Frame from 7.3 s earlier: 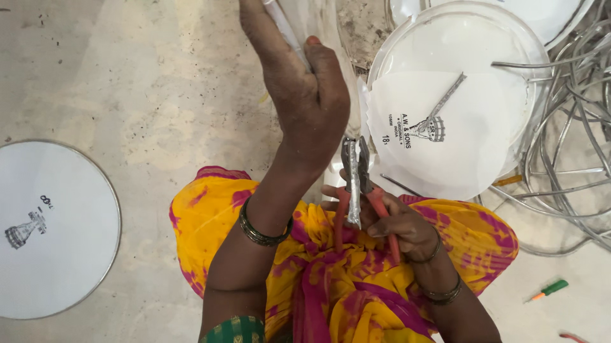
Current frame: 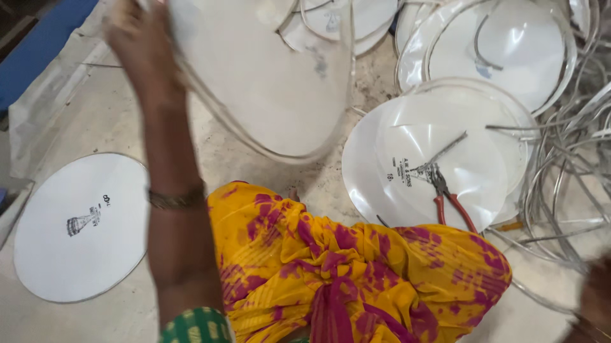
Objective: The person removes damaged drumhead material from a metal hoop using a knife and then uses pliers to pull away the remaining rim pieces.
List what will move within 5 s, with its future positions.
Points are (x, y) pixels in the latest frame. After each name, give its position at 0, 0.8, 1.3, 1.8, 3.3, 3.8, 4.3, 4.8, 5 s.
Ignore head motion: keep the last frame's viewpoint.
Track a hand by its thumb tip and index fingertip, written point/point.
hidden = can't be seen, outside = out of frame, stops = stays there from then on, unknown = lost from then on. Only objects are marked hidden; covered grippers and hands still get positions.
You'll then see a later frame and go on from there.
torn drumhead with metal hoop: (263, 62) (436, 72) (373, 55) (378, 40) (363, 81) (346, 76) (341, 68) stops
left hand: outside/(155, 7) (455, 27)/outside outside outside outside outside outside outside outside

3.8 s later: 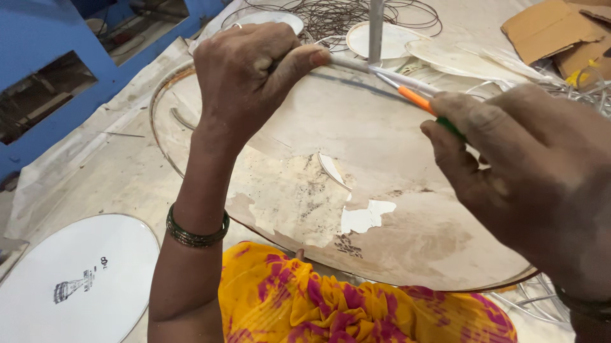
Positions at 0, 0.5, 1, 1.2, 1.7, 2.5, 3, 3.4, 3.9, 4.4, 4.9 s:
torn drumhead with metal hoop: (353, 173) (349, 170) (345, 170) (349, 171) (334, 165) (348, 173) (356, 173) (352, 172) (343, 166) (351, 174) (357, 175)
orange and green knife tool: (430, 108) (416, 114) (445, 90) (448, 90) (440, 89) (442, 83) (433, 65) (445, 80) (431, 75) (422, 80) (411, 77)
left hand: (327, 58)/(282, 74) (320, 44)/(292, 66) (298, 28)/(278, 73) (306, 31)/(292, 70) (346, 91)/(295, 57) (341, 89)/(292, 56) (342, 92)/(292, 54) (341, 91)/(294, 56) (342, 88)/(292, 61) (339, 100)/(293, 69) (341, 98)/(284, 74)
right hand: (431, 130)/(441, 101) (416, 126)/(428, 114) (441, 105)/(455, 90) (433, 99)/(443, 79) (424, 96)/(431, 65) (435, 87)/(437, 70) (430, 75)/(434, 58) (432, 89)/(436, 73) (424, 79)/(432, 70) (434, 85)/(441, 76) (420, 84)/(421, 77)

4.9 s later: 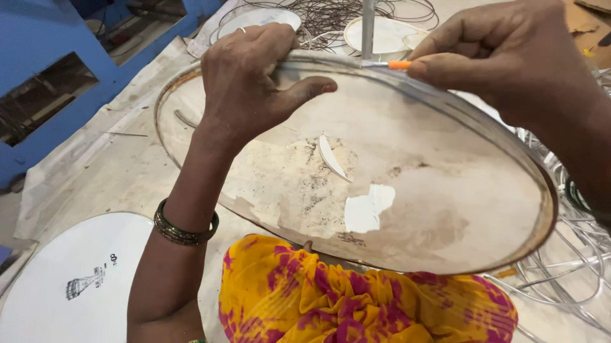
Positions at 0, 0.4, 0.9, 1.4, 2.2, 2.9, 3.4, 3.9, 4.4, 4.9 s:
torn drumhead with metal hoop: (356, 164) (355, 170) (366, 179) (327, 146) (324, 145) (342, 145) (347, 146) (408, 167) (355, 163) (239, 116)
orange and green knife tool: (406, 65) (399, 74) (383, 51) (367, 29) (333, 69) (411, 44) (391, 55) (387, 94) (349, 67) (316, 160)
left hand: (338, 89)/(281, 66) (331, 101)/(285, 67) (318, 105)/(265, 74) (310, 79)/(262, 57) (300, 65)/(258, 44) (332, 78)/(293, 63) (340, 94)/(297, 62) (335, 112)/(286, 82) (275, 107)/(220, 100) (159, 141)/(134, 114)
right hand: (415, 71)/(415, 65) (410, 77)/(398, 71) (385, 80)/(371, 88) (384, 42)/(395, 38) (318, 62)/(338, 74) (397, 69)/(414, 38) (402, 61)/(401, 61) (394, 81)/(404, 107) (346, 97)/(343, 90) (323, 162)/(338, 163)

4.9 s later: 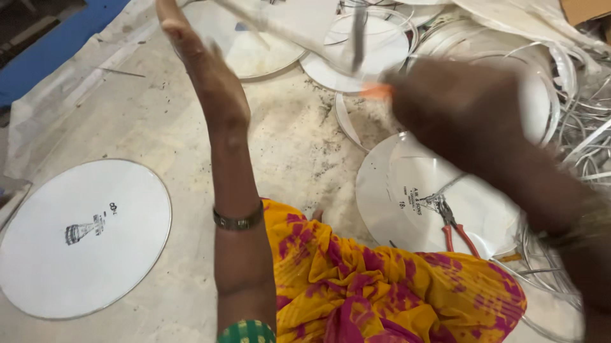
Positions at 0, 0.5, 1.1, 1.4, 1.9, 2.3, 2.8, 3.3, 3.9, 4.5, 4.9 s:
torn drumhead with metal hoop: (296, 33) (321, 178) (341, 192) (330, 187) (320, 177) (326, 172) (313, 175) (318, 177) (320, 181) (318, 178) (314, 178)
orange and green knife tool: (380, 91) (294, 256) (288, 254) (286, 250) (286, 253) (282, 248) (293, 235) (295, 250) (296, 242) (292, 246) (297, 248)
left hand: (214, 42)/(180, 9) (233, 191)/(232, 179) (239, 205)/(240, 204) (240, 209)/(239, 203) (240, 215)/(228, 203) (245, 218)/(240, 217) (244, 217)/(227, 204) (248, 222)/(237, 209) (247, 223)/(243, 224) (248, 218)/(232, 205) (249, 218)/(230, 203)
right hand: (388, 94)/(402, 99) (301, 263)/(292, 244) (287, 255)/(285, 248) (291, 252)/(289, 247) (298, 267)/(290, 248) (288, 260)/(279, 239) (299, 239)/(295, 230) (300, 254)/(301, 244) (310, 249)/(299, 237) (299, 252)/(294, 241) (308, 257)/(295, 243)

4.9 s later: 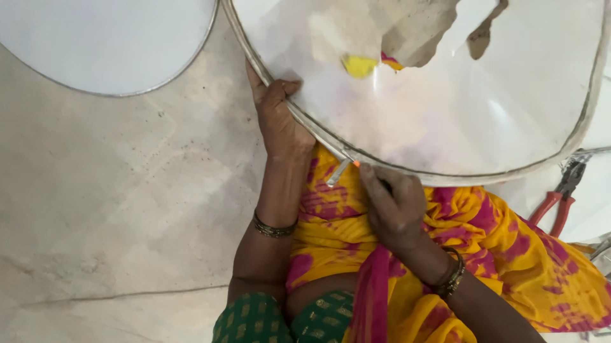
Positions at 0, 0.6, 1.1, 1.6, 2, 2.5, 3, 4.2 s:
torn drumhead with metal hoop: (420, 48) (435, 52) (462, 58) (454, 67) (460, 72) (441, 66) (485, 87) (472, 94)
orange and green knife tool: (361, 167) (418, 167) (409, 175) (404, 194) (409, 201) (404, 203) (386, 202) (418, 200)
left hand: (292, 84)/(263, 45) (299, 60)/(327, 48) (312, 71)/(333, 56) (316, 93)/(326, 79) (320, 91)/(344, 81) (304, 91)/(327, 84) (339, 98)/(351, 120) (331, 119)/(334, 114)
right hand: (370, 179)/(362, 164) (423, 187)/(421, 163) (427, 201)/(417, 175) (423, 222)/(411, 196) (412, 214)/(413, 199) (407, 212)/(405, 212) (391, 209)/(386, 212) (404, 211)/(423, 191)

